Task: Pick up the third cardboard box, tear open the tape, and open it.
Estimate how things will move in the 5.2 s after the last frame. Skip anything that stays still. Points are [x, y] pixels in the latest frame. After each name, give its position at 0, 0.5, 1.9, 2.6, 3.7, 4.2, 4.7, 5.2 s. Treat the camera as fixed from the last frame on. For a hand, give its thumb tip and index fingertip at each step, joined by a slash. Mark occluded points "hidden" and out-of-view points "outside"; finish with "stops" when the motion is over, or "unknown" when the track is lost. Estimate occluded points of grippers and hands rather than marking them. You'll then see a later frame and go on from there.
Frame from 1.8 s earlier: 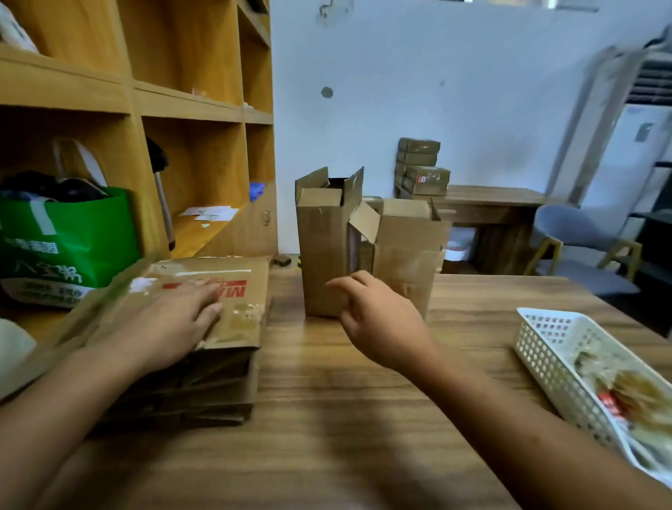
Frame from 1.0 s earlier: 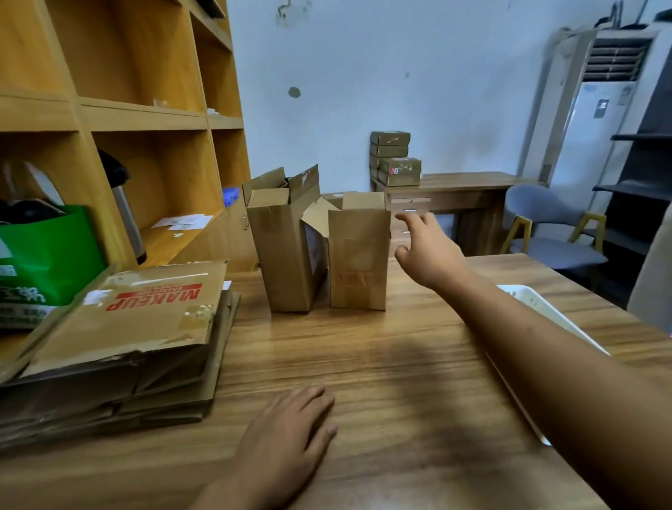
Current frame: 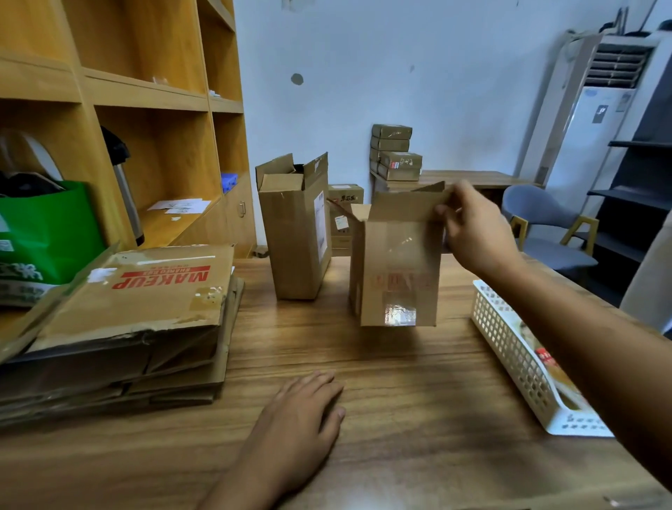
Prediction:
brown MAKEUP cardboard box with yellow sticker: [397, 259] [411, 282] [365, 353] [364, 356] [364, 350] [360, 348] [373, 350] [381, 354]
left hand: [346, 398]/[349, 363] [340, 392]/[317, 322] [351, 377]/[351, 342] [409, 347]/[421, 318] [409, 339]/[417, 311] [399, 337]/[412, 311] [407, 358]/[423, 329] [451, 380]/[399, 343]
right hand: [443, 205]/[443, 207] [518, 199]/[517, 199] [437, 352]/[420, 345] [461, 376]/[436, 366] [454, 408]/[455, 403] [451, 411]/[439, 369] [447, 393]/[440, 360] [448, 400]/[438, 380]

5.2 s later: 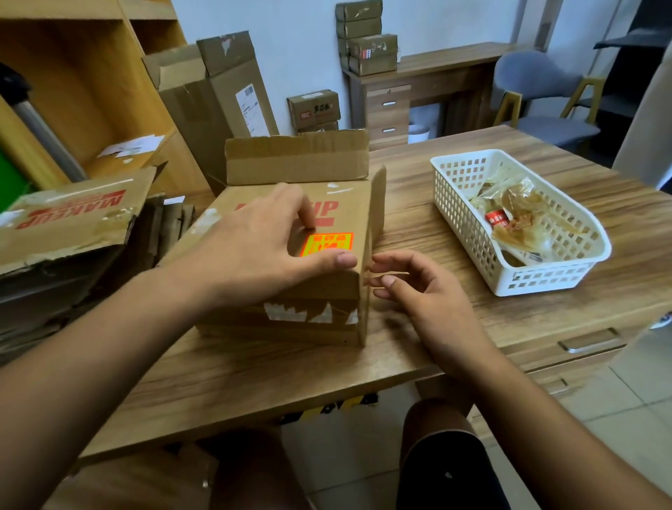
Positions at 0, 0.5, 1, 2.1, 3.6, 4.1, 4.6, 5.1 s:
brown MAKEUP cardboard box with yellow sticker: [294, 242] [307, 245] [307, 245] stops
left hand: [354, 250]/[319, 228] [318, 225]/[340, 195] [316, 223]/[336, 202] stops
right hand: [387, 280]/[375, 262] [383, 276]/[367, 264] [374, 282]/[354, 262] [371, 285]/[352, 268] [368, 290]/[348, 278] [365, 290]/[347, 280] [367, 288]/[347, 276] [370, 285]/[351, 266]

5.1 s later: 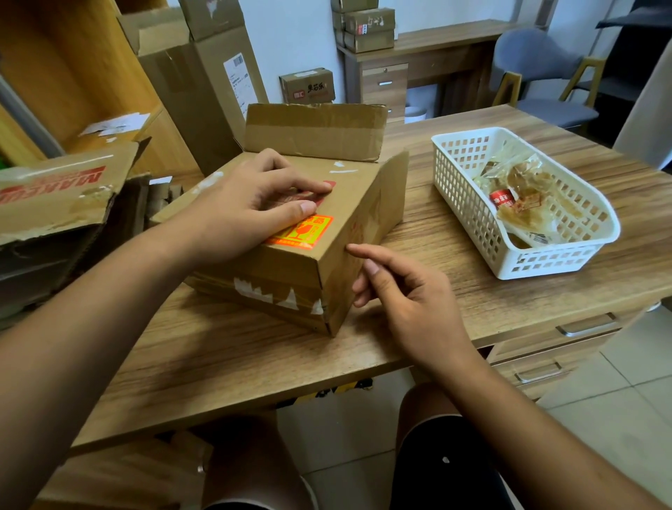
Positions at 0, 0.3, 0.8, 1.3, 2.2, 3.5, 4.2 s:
right hand: [370, 267]/[350, 247] [371, 268]/[352, 254] [365, 272]/[351, 248] [368, 268]/[352, 259] [355, 256]/[355, 253] [379, 312]/[377, 310] [378, 269]/[355, 244]

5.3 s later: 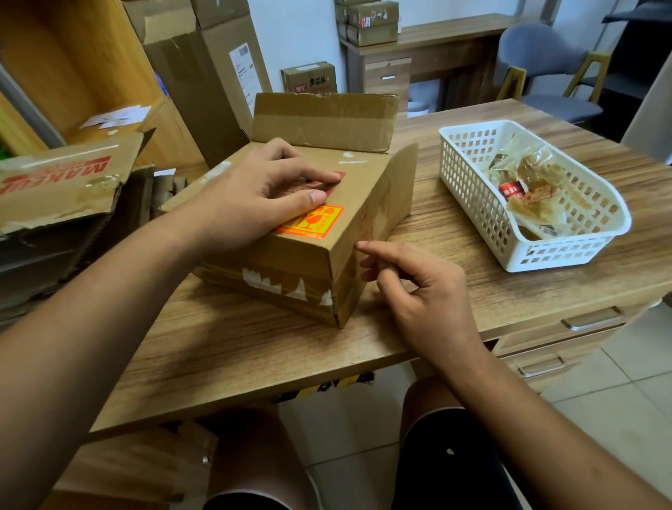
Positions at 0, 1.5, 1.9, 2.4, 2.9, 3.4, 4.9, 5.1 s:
right hand: [389, 262]/[365, 240] [382, 265]/[367, 245] [382, 268]/[365, 237] [371, 248]/[366, 238] [367, 242]/[364, 241] [370, 247]/[369, 243] stops

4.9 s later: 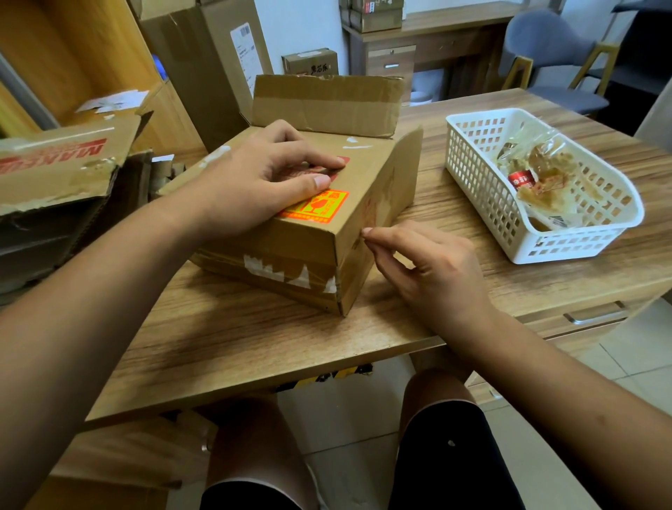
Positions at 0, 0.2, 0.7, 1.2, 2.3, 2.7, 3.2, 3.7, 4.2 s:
left hand: [327, 171]/[347, 156] [328, 173]/[349, 158] [328, 172]/[349, 157] [328, 173]/[346, 159] [327, 170]/[347, 157] [325, 172]/[347, 156] [307, 174]/[327, 168] [296, 144]/[300, 171] [327, 199]/[300, 182]
right hand: [375, 241]/[369, 232] [377, 237]/[372, 233] [364, 232]/[361, 230] [365, 234]/[362, 232] [355, 223]/[358, 234] [383, 243]/[368, 230] [385, 245]/[356, 221] [376, 255]/[345, 229] [364, 259]/[335, 230]

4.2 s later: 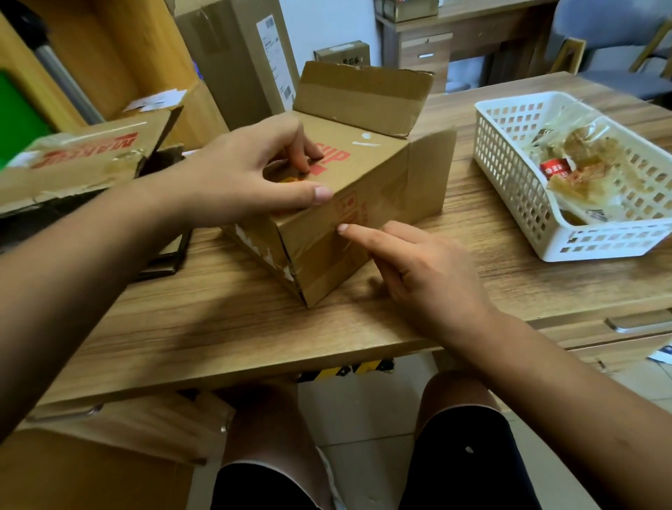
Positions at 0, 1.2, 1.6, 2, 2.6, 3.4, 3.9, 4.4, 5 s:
left hand: [332, 187]/[310, 171] [312, 166]/[298, 171] [310, 167]/[297, 171] stops
right hand: [375, 251]/[345, 221] [377, 249]/[341, 222] [371, 244]/[346, 225] [370, 251]/[340, 223] [352, 231]/[345, 219] [377, 232]/[365, 204] [375, 237]/[361, 202] [370, 245]/[349, 218] [371, 243]/[350, 216]

